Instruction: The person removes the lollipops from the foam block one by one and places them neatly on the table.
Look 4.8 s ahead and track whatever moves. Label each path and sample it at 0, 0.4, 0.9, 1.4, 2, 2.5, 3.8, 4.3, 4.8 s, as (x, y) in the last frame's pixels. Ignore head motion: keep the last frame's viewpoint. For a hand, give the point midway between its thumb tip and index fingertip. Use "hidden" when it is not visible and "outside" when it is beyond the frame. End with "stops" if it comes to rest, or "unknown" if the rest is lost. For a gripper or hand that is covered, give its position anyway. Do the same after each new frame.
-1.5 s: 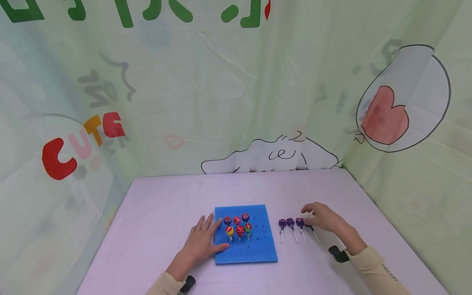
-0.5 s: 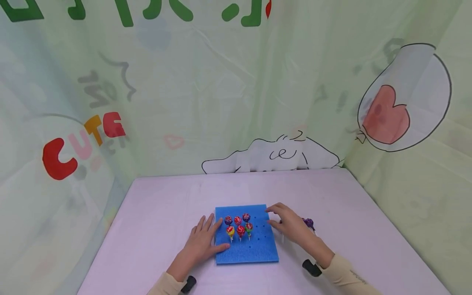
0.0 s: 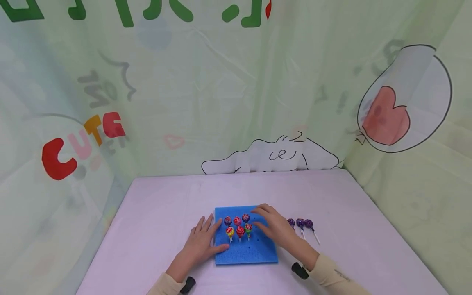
purple lollipop: (246, 219) (246, 219) (246, 219) (246, 218) (247, 218) (247, 217) (260, 223) (269, 222) (278, 222)
right hand: (263, 218) (258, 218) (257, 218) (257, 219) (256, 219) (257, 217) (271, 221) (279, 221) (288, 221)

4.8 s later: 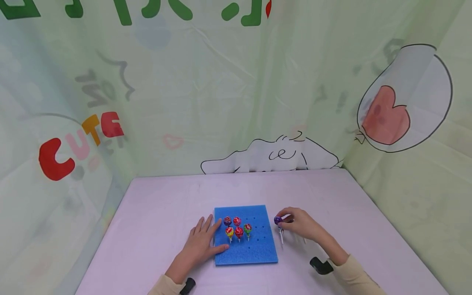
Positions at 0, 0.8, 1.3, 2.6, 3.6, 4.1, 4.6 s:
purple lollipop: (278, 222) (293, 221) (302, 219) (317, 221) stops
right hand: (288, 221) (303, 220) (312, 219) (327, 220) (327, 222) (327, 220) (325, 218)

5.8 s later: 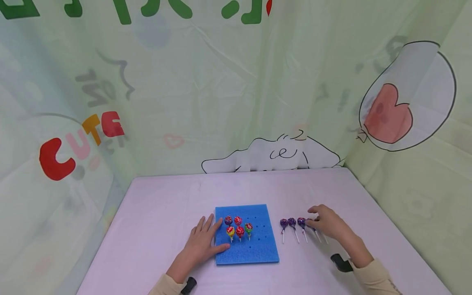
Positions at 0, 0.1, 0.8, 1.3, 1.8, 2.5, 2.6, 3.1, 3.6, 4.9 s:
green lollipop: (249, 229) (249, 229) (249, 229) (249, 229) (249, 229) (249, 229) (249, 229) (249, 229) (248, 229) (262, 227)
right hand: (317, 217) (316, 218) (305, 219) (291, 221) (280, 225) (265, 228) (263, 228) (259, 227) (258, 228) (271, 228)

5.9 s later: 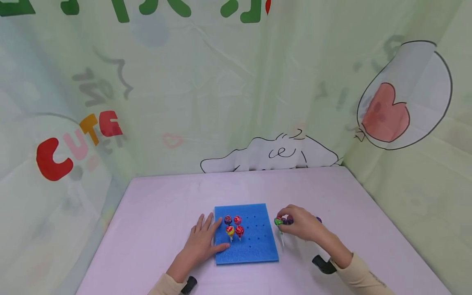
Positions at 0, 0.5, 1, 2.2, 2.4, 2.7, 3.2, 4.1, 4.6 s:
green lollipop: (279, 223) (289, 221) (298, 219) (328, 218) (330, 219) stops
right hand: (289, 224) (299, 223) (308, 221) (337, 217) (339, 219) (339, 220) (337, 221) (336, 217) (325, 213)

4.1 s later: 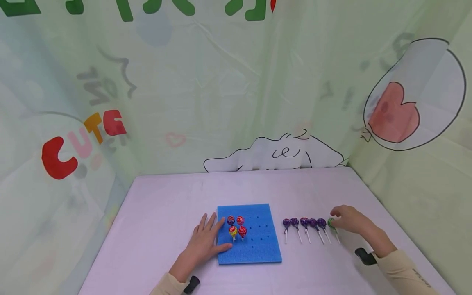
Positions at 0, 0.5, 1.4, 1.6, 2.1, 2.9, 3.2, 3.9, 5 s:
pink lollipop: (240, 220) (240, 220) (240, 220) (240, 220) (240, 220) (240, 220) (240, 220) (241, 218) (252, 223)
right hand: (341, 219) (330, 215) (299, 216) (290, 216) (269, 219) (251, 221) (251, 221) (250, 219) (262, 222)

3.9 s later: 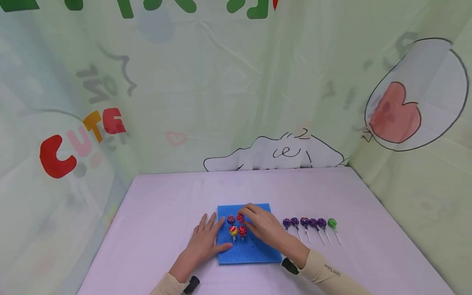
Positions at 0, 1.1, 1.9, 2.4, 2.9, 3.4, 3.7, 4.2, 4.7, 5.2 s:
pink lollipop: (241, 218) (252, 223) (262, 223) (271, 224) (279, 224) (289, 223) (292, 222) (301, 221) (310, 221) (318, 220)
right hand: (251, 219) (263, 222) (272, 223) (281, 223) (289, 224) (299, 223) (302, 222) (311, 221) (320, 221) (328, 220)

